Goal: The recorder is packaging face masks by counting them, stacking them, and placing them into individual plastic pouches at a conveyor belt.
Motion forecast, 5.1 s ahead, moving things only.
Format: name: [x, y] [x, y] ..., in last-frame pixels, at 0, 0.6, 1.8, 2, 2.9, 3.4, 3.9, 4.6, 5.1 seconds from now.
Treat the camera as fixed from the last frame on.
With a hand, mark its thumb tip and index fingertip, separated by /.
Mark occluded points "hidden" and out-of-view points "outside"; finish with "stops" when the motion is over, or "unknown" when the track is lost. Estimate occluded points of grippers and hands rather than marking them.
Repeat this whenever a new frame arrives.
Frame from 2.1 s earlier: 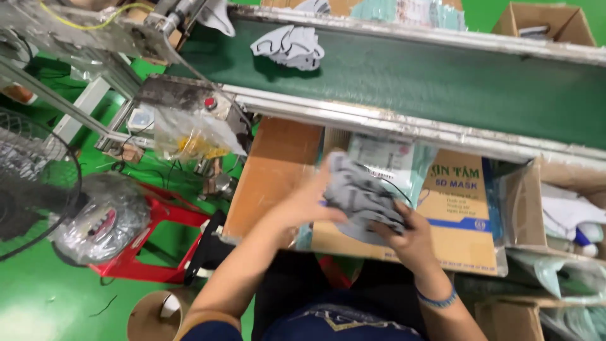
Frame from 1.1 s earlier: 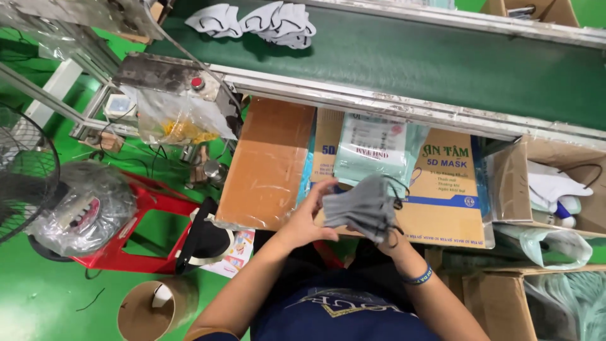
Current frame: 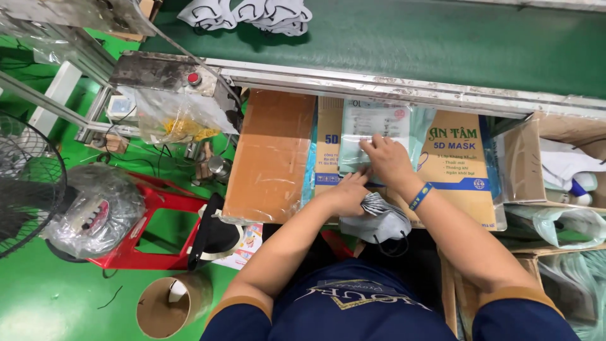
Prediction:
stack of grey face masks: [377, 220] [343, 184] [376, 261] [374, 254] hidden hidden hidden hidden hidden
stack of grey face masks: [276, 15] [276, 15] [276, 15] [276, 15] [276, 15] [264, 5] outside [351, 165] [331, 176]
green printed plastic pouch: [375, 134] [419, 150] [368, 260] [368, 254] outside hidden hidden hidden hidden
left hand: [366, 214]/[376, 202] [342, 179]/[347, 167] [361, 239]/[359, 213] [361, 241]/[363, 233] [321, 186]/[320, 170] [273, 46]/outside [298, 22]/[291, 19] [350, 197]/[350, 155] [328, 196]/[322, 157]
right hand: [374, 157]/[365, 146] [371, 166]/[371, 149] [383, 236]/[383, 231] [383, 235]/[384, 231] outside [488, 174]/[481, 179] unknown

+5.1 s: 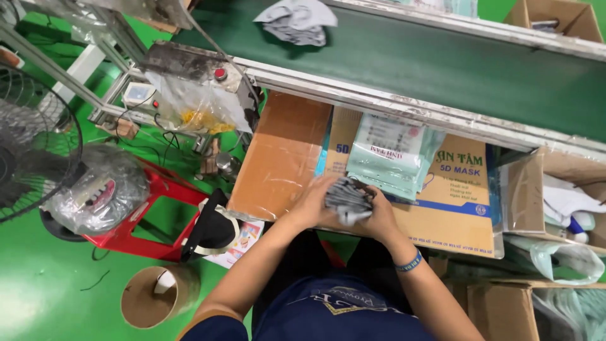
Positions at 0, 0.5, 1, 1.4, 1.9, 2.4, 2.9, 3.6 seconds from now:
stack of grey face masks: [348, 201] [348, 204] [351, 208] [351, 208] [340, 239] [366, 250] [351, 204] [375, 252]
green printed plastic pouch: [387, 152] [387, 152] [387, 152] [387, 152] [385, 162] [384, 161] [422, 183] [380, 248]
left hand: [340, 219]/[340, 181] [337, 219]/[336, 191] [333, 208]/[335, 177] [338, 222]/[333, 179] [321, 237]/[339, 205] [358, 245]/[366, 227] [339, 198]/[345, 189] [370, 263]/[380, 242]
right hand: [350, 214]/[358, 189] [352, 223]/[355, 203] [358, 245]/[355, 206] [344, 232]/[342, 214] [375, 204]/[376, 191] [378, 187]/[372, 173] [385, 192]/[376, 184] [357, 257]/[355, 226]

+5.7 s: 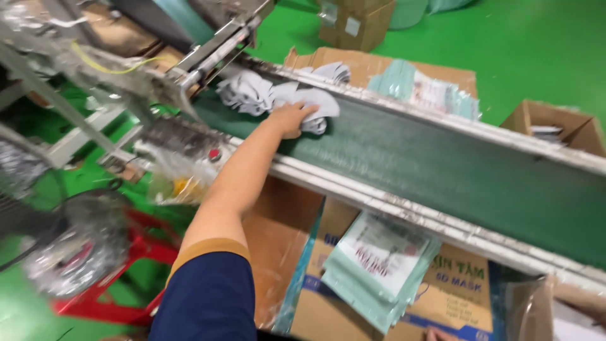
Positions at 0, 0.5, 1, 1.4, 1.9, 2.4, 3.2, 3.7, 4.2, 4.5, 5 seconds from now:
stack of grey face masks: [308, 107] [355, 121] [333, 324] outside [374, 339] [344, 340] [334, 331] outside outside [321, 325] outside
green printed plastic pouch: [379, 260] [379, 260] [379, 260] [379, 260] [379, 260] [379, 260] [379, 260] [385, 251] [392, 264] [410, 282] outside
left hand: [295, 122]/[318, 102] [342, 139]/[350, 114] [344, 310]/[336, 266] [326, 273]/[322, 260] [346, 313]/[339, 305] outside/[334, 265] outside/[327, 295] outside/[359, 287] [336, 323]/[353, 305] [329, 288]/[337, 276] outside/[363, 339]
right hand: [437, 327]/[439, 325] [434, 318]/[432, 320] [334, 308]/[336, 287] outside/[341, 331] [386, 314]/[383, 298] [345, 335]/[355, 296] [332, 334]/[338, 311] [365, 307]/[376, 290] [385, 272]/[376, 266] [366, 287]/[369, 269] outside

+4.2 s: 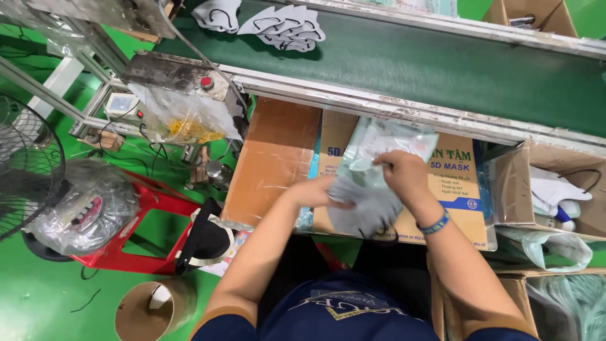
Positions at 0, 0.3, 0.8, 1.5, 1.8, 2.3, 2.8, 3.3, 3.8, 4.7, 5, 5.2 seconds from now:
stack of grey face masks: [365, 208] [345, 193] [384, 218] [388, 257] [380, 257] hidden hidden hidden hidden hidden hidden hidden
stack of grey face masks: [285, 28] [285, 28] [285, 28] [285, 28] [285, 28] [285, 28] [286, 22] [299, 19] [370, 159] [342, 209] [356, 197] [329, 215]
green printed plastic pouch: [390, 154] [408, 161] [380, 219] [390, 247] [384, 246] hidden hidden hidden hidden hidden hidden hidden
left hand: [349, 213]/[361, 198] [338, 187]/[343, 177] [365, 237]/[372, 226] [366, 230]/[369, 221] [363, 229]/[358, 225] [325, 194]/[323, 188] [291, 57]/[298, 13] [297, 29]/[293, 27] [376, 169]/[360, 130] [335, 216]/[330, 176] [338, 233]/[336, 173] [319, 218]/[330, 194]
right hand: [385, 164]/[376, 161] [371, 176]/[371, 162] [348, 260]/[331, 246] [393, 226]/[388, 220] [397, 229]/[392, 211] outside [430, 209]/[430, 210] [432, 212]/[431, 217] [374, 186]/[382, 156] [339, 221]/[339, 198] [349, 221]/[350, 204] [364, 216]/[359, 194]

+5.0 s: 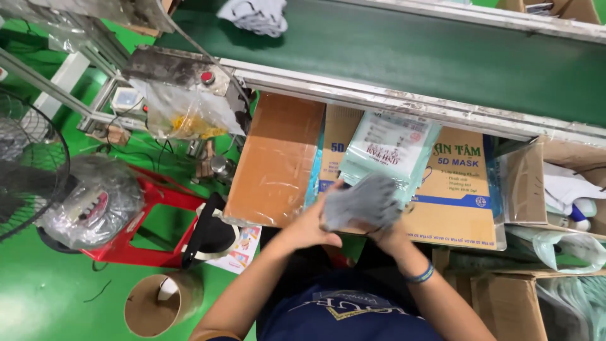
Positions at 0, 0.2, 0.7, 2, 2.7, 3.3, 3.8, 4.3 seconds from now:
stack of grey face masks: [361, 204] [336, 221] [372, 232] [384, 182] [394, 255] [405, 263] hidden hidden
green printed plastic pouch: [388, 150] [388, 150] [395, 160] [396, 175] [394, 243] [406, 256] [394, 267] outside
left hand: [341, 244]/[340, 180] [322, 226]/[334, 200] [371, 229]/[375, 196] [360, 201]/[368, 192] [374, 233]/[372, 203] [375, 242]/[375, 238] [359, 259]/[349, 251] [312, 211]/[312, 202]
right hand: [355, 227]/[356, 209] [369, 222]/[365, 199] [386, 181]/[387, 174] [367, 209]/[369, 187] [393, 230]/[387, 225] [412, 244]/[408, 242] [399, 254]/[400, 251] outside

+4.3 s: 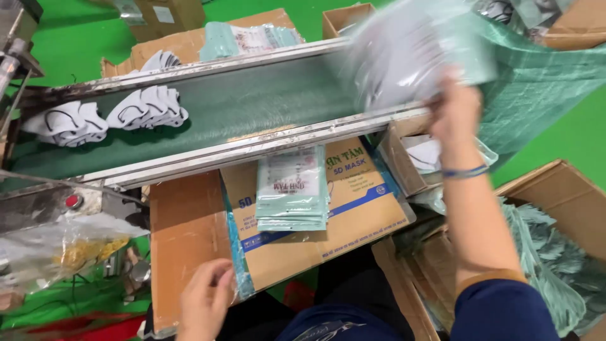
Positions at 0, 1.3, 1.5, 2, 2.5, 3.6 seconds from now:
stack of grey face masks: [149, 108] [181, 98] [210, 164] [268, 236] [285, 248] [281, 257]
left hand: [229, 274]/[226, 264] [184, 118]/[176, 116] [195, 169]/[184, 157] [264, 269]/[232, 217] [274, 263]/[253, 235] [271, 267]/[270, 221]
right hand: [448, 75]/[444, 83] [359, 203]/[358, 202] [279, 220]/[272, 186] [283, 247]/[273, 216] [295, 255]/[294, 242] [291, 211]/[288, 203]

